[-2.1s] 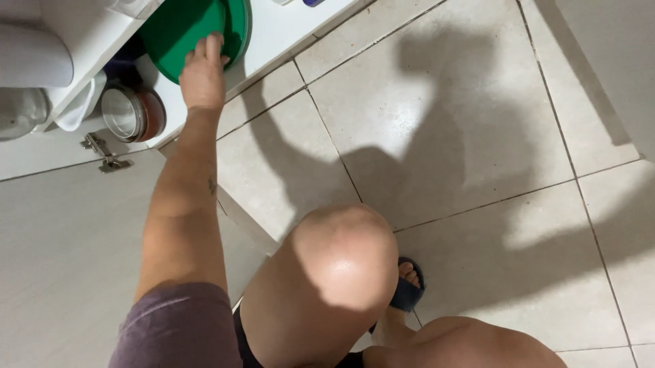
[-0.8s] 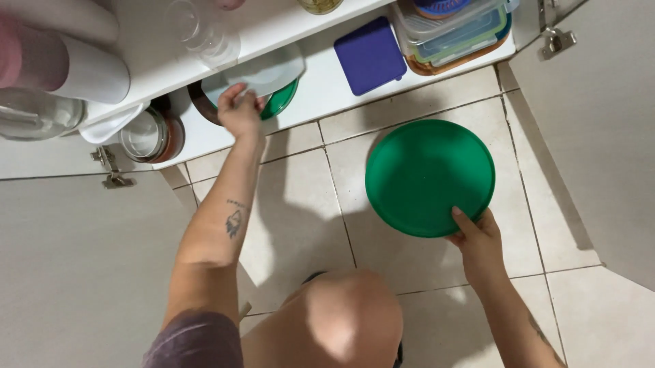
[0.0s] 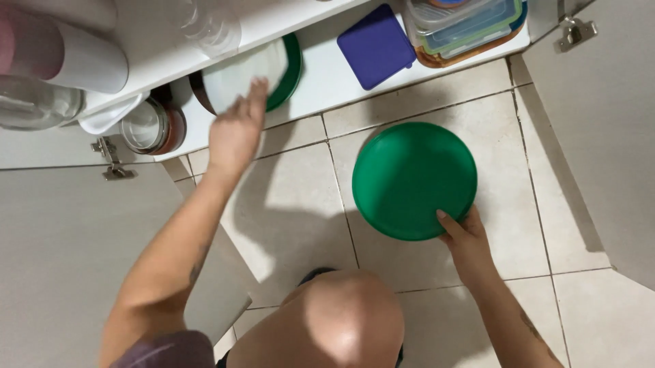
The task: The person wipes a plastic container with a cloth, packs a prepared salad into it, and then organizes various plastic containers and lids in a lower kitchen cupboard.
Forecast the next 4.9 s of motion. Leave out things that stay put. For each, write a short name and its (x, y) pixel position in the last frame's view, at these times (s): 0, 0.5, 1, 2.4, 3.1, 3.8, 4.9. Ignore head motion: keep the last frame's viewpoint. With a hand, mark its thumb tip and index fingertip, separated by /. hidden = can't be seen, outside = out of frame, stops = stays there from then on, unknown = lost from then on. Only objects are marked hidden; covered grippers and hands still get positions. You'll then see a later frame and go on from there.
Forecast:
round green lid: (414, 181) (380, 176) (364, 162) (218, 89) stops
translucent white square lids: (244, 77) (412, 192) (412, 210) (417, 228) (410, 228) (407, 235) (417, 240)
white rectangular tray: (111, 114) (111, 114) (111, 114) (111, 114) (216, 118) (295, 88) (295, 88)
clear plastic container: hidden hidden hidden hidden (157, 118) (191, 103) (211, 96)
left hand: (248, 107)/(259, 82) (394, 236)/(408, 231) (325, 183)/(326, 172) (98, 141)/(109, 133) (227, 177)/(225, 158) (191, 113)/(195, 113) (203, 146)/(214, 129)
right hand: (440, 210)/(454, 185) (443, 193)/(445, 182) (433, 202)/(433, 189) (439, 221)/(436, 213) (432, 222)/(430, 212) (430, 227)/(427, 220) (442, 231)/(439, 226)

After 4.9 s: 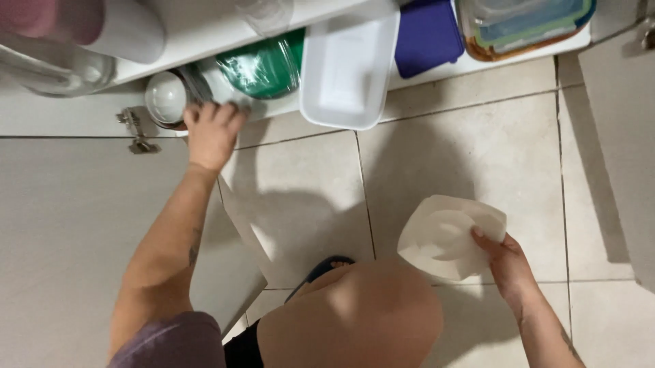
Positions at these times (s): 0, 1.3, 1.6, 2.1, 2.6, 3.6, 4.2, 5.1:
translucent white square lids: (450, 237) (500, 277) (502, 294) (509, 319) (514, 337) (455, 246) (471, 251) (493, 265)
white rectangular tray: (348, 63) (348, 63) (348, 63) (348, 63) (348, 63) (348, 63) (358, 75) hidden
purple square container: hidden hidden hidden hidden hidden (447, 183) (463, 206) (500, 216)
teal perforated insert: hidden hidden hidden hidden hidden (440, 186) (462, 209) (492, 219)
right hand: (476, 230)/(470, 224) (542, 287)/(541, 268) (548, 312)/(545, 292) unknown

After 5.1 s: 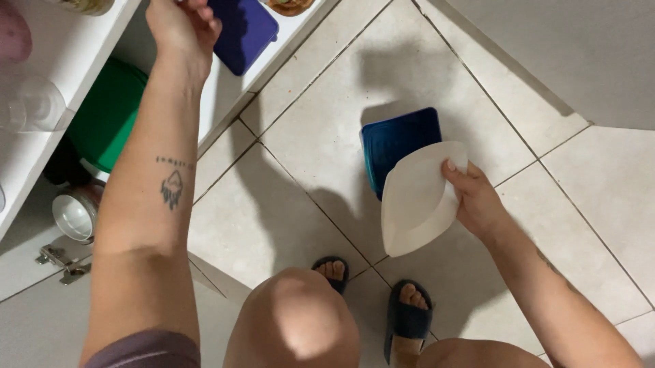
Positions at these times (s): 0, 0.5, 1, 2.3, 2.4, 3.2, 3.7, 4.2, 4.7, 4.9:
translucent white square lids: (422, 198) (426, 204) (425, 200) (404, 181) (404, 198) (416, 184) (422, 187) (359, 158) (325, 150) (315, 141)
purple square container: (401, 148) (406, 157) (403, 151) (358, 117) (337, 125) (204, 41) (209, 39) stops
teal perforated insert: (397, 155) (402, 161) (398, 157) (359, 124) (338, 132) (209, 49) (230, 94) (313, 124) (391, 151) (414, 196)
right hand: (446, 160)/(431, 157) (448, 164)/(435, 158) (446, 164)/(431, 161) (414, 130)/(405, 131) (403, 140)/(391, 134) (416, 144)/(394, 141) (411, 149)/(391, 140) (362, 141)/(364, 135) (405, 141)/(407, 102) (413, 146)/(400, 148)

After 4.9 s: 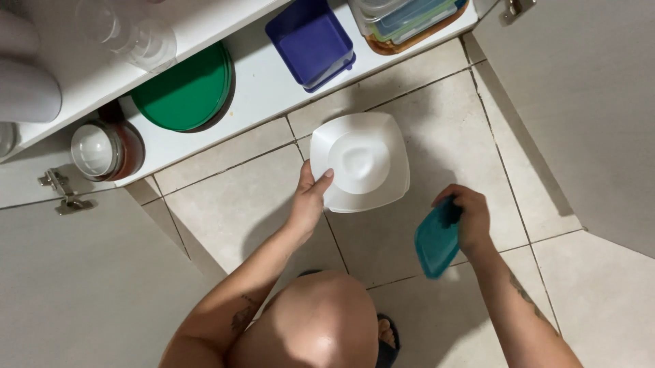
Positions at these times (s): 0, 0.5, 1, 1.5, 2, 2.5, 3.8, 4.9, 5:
translucent white square lids: (358, 162) (440, 140) (431, 89) (259, 149) (267, 153) (248, 148) (169, 112) stops
teal perforated insert: (438, 238) (462, 245) (450, 211) (397, 257) (404, 267) (400, 265) (400, 278) stops
left hand: (329, 171)/(325, 156) (386, 118)/(380, 93) (355, 65)/(358, 50) (254, 179)/(260, 184) (252, 179)/(261, 191) (224, 174)/(227, 178) (115, 171)/(129, 170) (88, 174)/(119, 173) (86, 175)/(115, 174)
right hand: (451, 196)/(438, 194) (453, 171)/(439, 187) (439, 128)/(426, 160) (353, 188)/(343, 195) (359, 206)/(356, 212) (358, 206)/(354, 213) (364, 222)/(360, 228) (364, 216)/(360, 223) (364, 216)/(360, 223)

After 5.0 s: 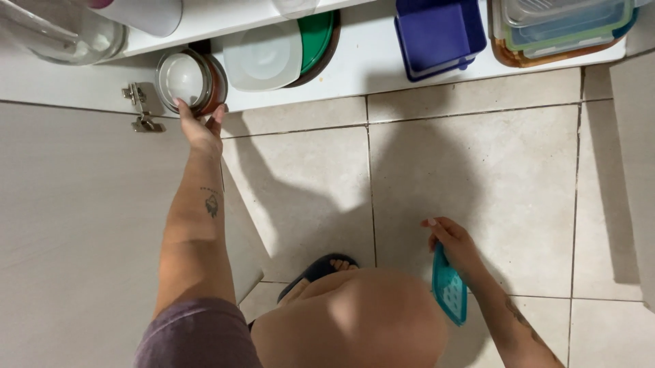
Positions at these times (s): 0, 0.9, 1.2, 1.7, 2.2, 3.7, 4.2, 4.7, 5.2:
translucent white square lids: (263, 55) (266, 45) (289, 33) stops
purple square container: (440, 35) (440, 35) (440, 35) (435, 27) (413, 56) (596, 170) (574, 186) (575, 180) (570, 180)
teal perforated insert: (449, 285) (450, 284) (459, 277) (461, 274) (466, 266) (573, 267) (563, 281) stops
purple square lid: (447, 73) (447, 73) (447, 73) (445, 70) (418, 97) (537, 196) (523, 210) stops
left hand: (172, 96)/(193, 103) (258, 68)/(270, 77) (311, 92)/(320, 106) (417, 61)/(395, 36) (392, 87)/(378, 69) outside unknown
right hand: (431, 219)/(420, 224) (431, 219)/(422, 225) (447, 210)/(435, 217) (461, 209)/(448, 216) (467, 201)/(457, 204) (595, 202)/(578, 196) (580, 209)/(560, 196) (579, 208)/(559, 193) (575, 210)/(554, 193)

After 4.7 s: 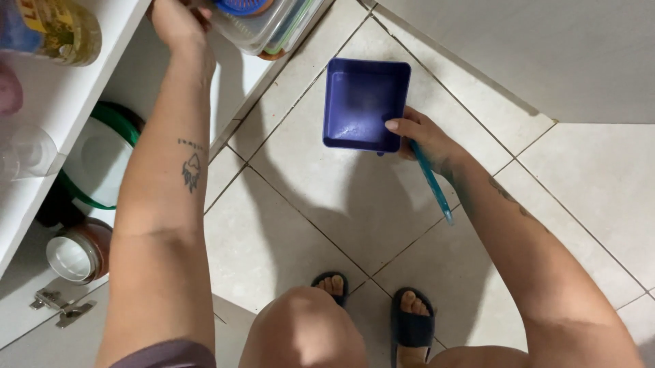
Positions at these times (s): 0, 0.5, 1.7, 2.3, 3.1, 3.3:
purple square container: (366, 104) (365, 107) (357, 110) (359, 107) (362, 113) (357, 116)
blue and orange citrus juicer: (244, 4) hidden (171, 86) (178, 80) (191, 81) (197, 81)
left hand: outside outside (235, 79)/(218, 67) (269, 51)/(260, 31) (189, 106)/(158, 91) (184, 101)/(161, 99)
right hand: (384, 125)/(377, 118) (383, 129)/(376, 121) (375, 127)/(370, 124) (376, 125)/(374, 125) (379, 132)/(375, 129) (375, 135)/(371, 132)

